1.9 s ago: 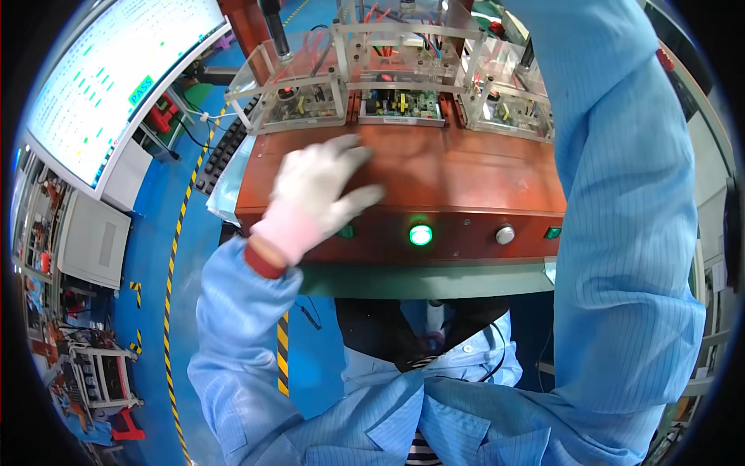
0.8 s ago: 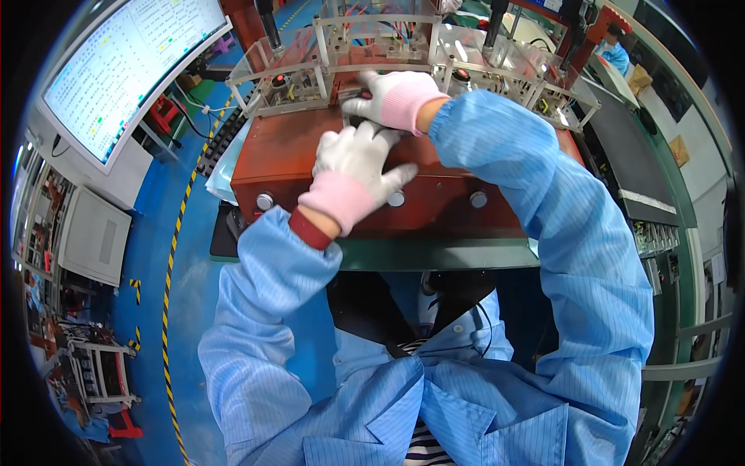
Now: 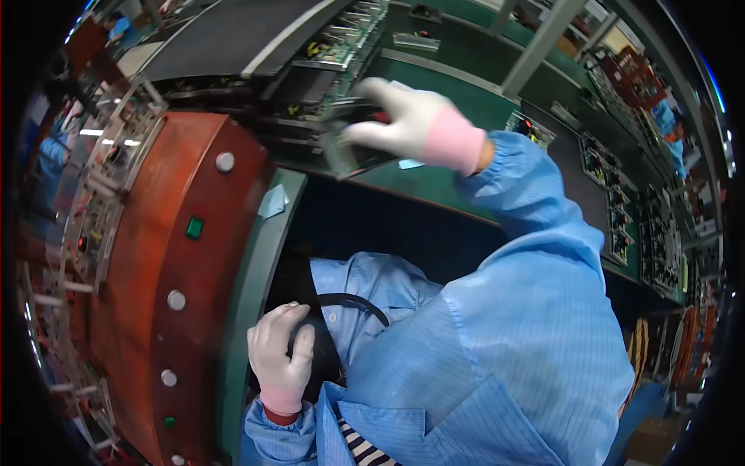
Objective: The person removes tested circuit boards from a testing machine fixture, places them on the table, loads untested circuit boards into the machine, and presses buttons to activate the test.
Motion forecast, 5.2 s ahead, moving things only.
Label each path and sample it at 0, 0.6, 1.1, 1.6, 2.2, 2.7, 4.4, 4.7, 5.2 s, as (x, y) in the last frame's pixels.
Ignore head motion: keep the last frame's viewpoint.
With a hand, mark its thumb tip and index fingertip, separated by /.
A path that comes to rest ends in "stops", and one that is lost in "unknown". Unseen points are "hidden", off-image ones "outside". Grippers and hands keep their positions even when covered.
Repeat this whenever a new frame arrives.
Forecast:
green circuit board: hidden (419, 40) (414, 44) (422, 38) (423, 81) (314, 41) (82, 332) stops
left hand: (316, 329)/(305, 313) (338, 302)/(328, 293) (324, 304)/(316, 300) (321, 298)/(314, 293) (329, 301)/(323, 292) (291, 347)/(274, 330) (135, 335)/(108, 320) stops
right hand: (350, 136)/(367, 103) (451, 75)/(453, 80) (396, 44)/(398, 52) (425, 61)/(428, 70) (429, 79)/(439, 86) (338, 37)/(330, 35) unknown

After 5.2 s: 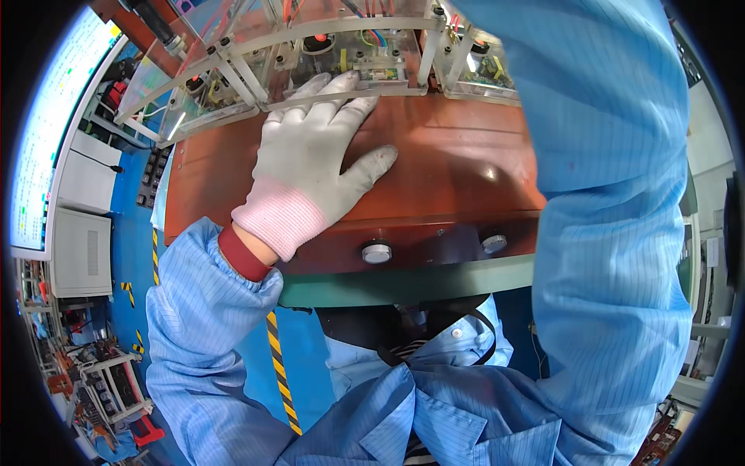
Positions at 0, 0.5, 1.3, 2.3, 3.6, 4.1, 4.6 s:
left hand: (378, 153)/(361, 96) (363, 146)/(343, 100) (535, 226)/(538, 152) (483, 282)/(486, 268) (464, 266)/(462, 258) stops

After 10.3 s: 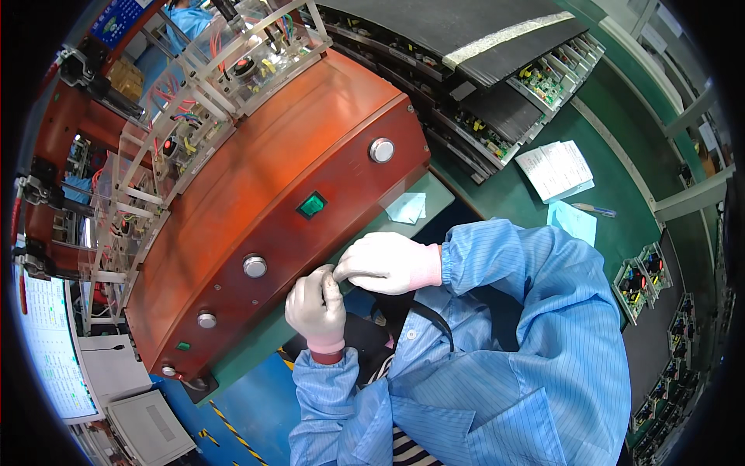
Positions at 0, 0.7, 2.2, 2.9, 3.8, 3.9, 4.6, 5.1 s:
left hand: (330, 276)/(326, 271) (336, 268)/(331, 263) (350, 282)/(324, 264) (327, 277)/(323, 269) (342, 256)/(335, 264) (345, 255)/(337, 264) (347, 265)/(340, 274) (347, 273)/(341, 279)
right hand: (352, 277)/(340, 275) (358, 268)/(344, 264) (348, 225)/(333, 218) (367, 229)/(351, 225) (382, 224)/(366, 222) (385, 219)/(369, 217) (374, 245)/(357, 245) (373, 258)/(356, 257)

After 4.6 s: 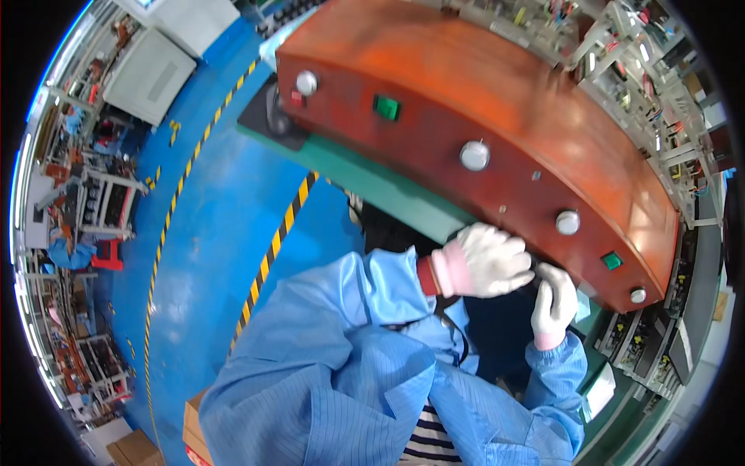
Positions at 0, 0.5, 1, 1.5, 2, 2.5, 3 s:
right hand: (542, 284)/(538, 269) (531, 287)/(529, 273) (532, 287)/(529, 273) (527, 280)/(530, 265) stops

